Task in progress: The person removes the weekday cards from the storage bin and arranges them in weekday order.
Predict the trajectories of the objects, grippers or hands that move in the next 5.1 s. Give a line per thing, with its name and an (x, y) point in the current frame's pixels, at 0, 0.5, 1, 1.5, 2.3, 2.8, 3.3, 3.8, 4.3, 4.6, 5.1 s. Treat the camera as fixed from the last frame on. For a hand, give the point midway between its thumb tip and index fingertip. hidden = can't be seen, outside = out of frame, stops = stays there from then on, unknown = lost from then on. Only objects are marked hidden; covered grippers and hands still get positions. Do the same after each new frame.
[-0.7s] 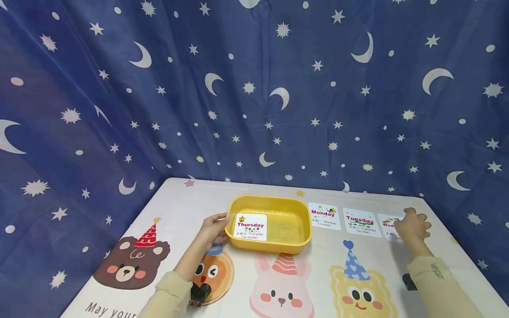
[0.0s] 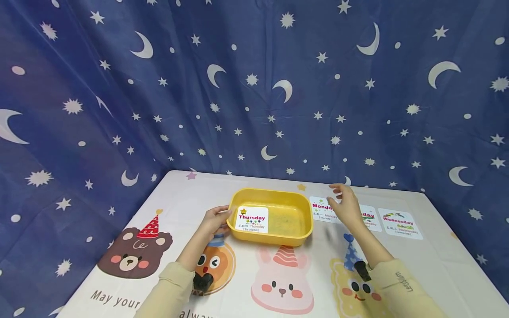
Thursday card: (252, 219) (252, 219) (252, 219) (252, 219) (250, 217) (252, 218) (253, 216) (262, 209) (267, 208) (273, 211) (291, 223)
right hand: (330, 192) (286, 195) (272, 208) (269, 214) (265, 213) (266, 218) (267, 215) (272, 205) (278, 202) (284, 204) (303, 214)

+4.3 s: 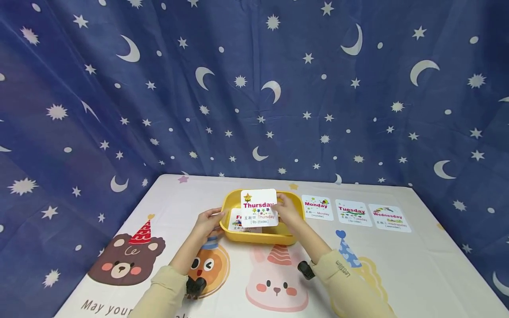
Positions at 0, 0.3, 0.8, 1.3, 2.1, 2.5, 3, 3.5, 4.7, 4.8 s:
Thursday card: (259, 208) (265, 211) (284, 221) (308, 230) (335, 244) (325, 240) stops
right hand: (270, 201) (276, 204) (295, 213) (320, 222) (344, 238) (336, 235) (333, 236) (332, 235) (335, 230) (335, 228)

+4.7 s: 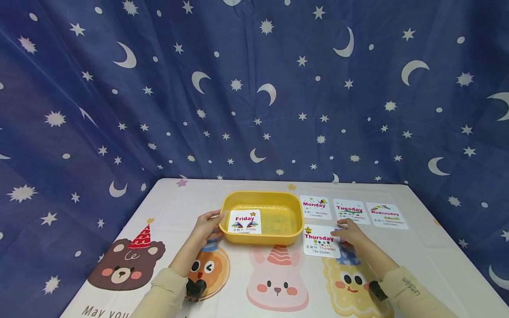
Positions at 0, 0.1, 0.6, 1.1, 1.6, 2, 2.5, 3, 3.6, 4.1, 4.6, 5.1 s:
right hand: (334, 229) (333, 227) (322, 214) (311, 206) (298, 203) (285, 201) (271, 205) (264, 209) (261, 214) (257, 216) (251, 222) (254, 222)

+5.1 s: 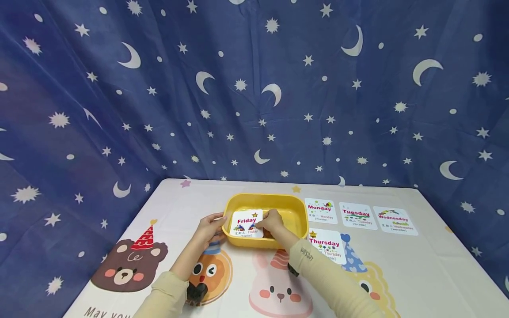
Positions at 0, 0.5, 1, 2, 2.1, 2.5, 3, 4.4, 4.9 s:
Friday card: (247, 223) (249, 225) (250, 223) (257, 215) (258, 214) (265, 216) (291, 225) (363, 247) (365, 247)
right hand: (258, 224) (261, 225) (259, 224) (266, 212) (268, 211) (276, 213) (301, 219) (374, 241) unknown

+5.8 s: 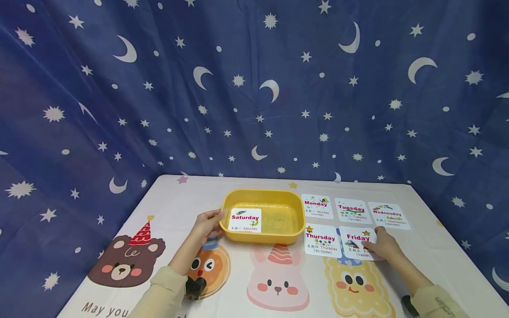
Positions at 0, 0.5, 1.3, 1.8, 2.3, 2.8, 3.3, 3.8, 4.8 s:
right hand: (369, 238) (370, 240) (347, 224) (321, 219) (293, 214) (274, 208) (266, 207) (261, 212) (259, 212)

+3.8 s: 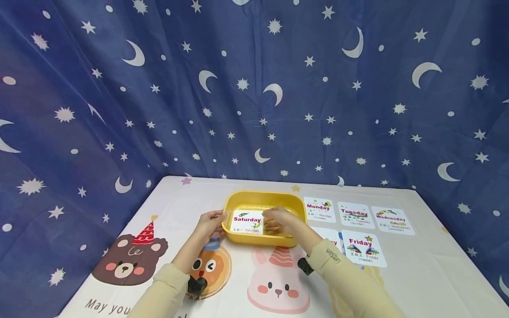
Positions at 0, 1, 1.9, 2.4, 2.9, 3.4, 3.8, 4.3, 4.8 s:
Saturday card: (247, 222) (245, 221) (248, 219) (253, 217) (259, 214) (272, 218) (283, 226) (301, 235) (324, 244)
right hand: (263, 214) (261, 214) (259, 217) (262, 211) (269, 205) (280, 205) (291, 212) (310, 218) (331, 231)

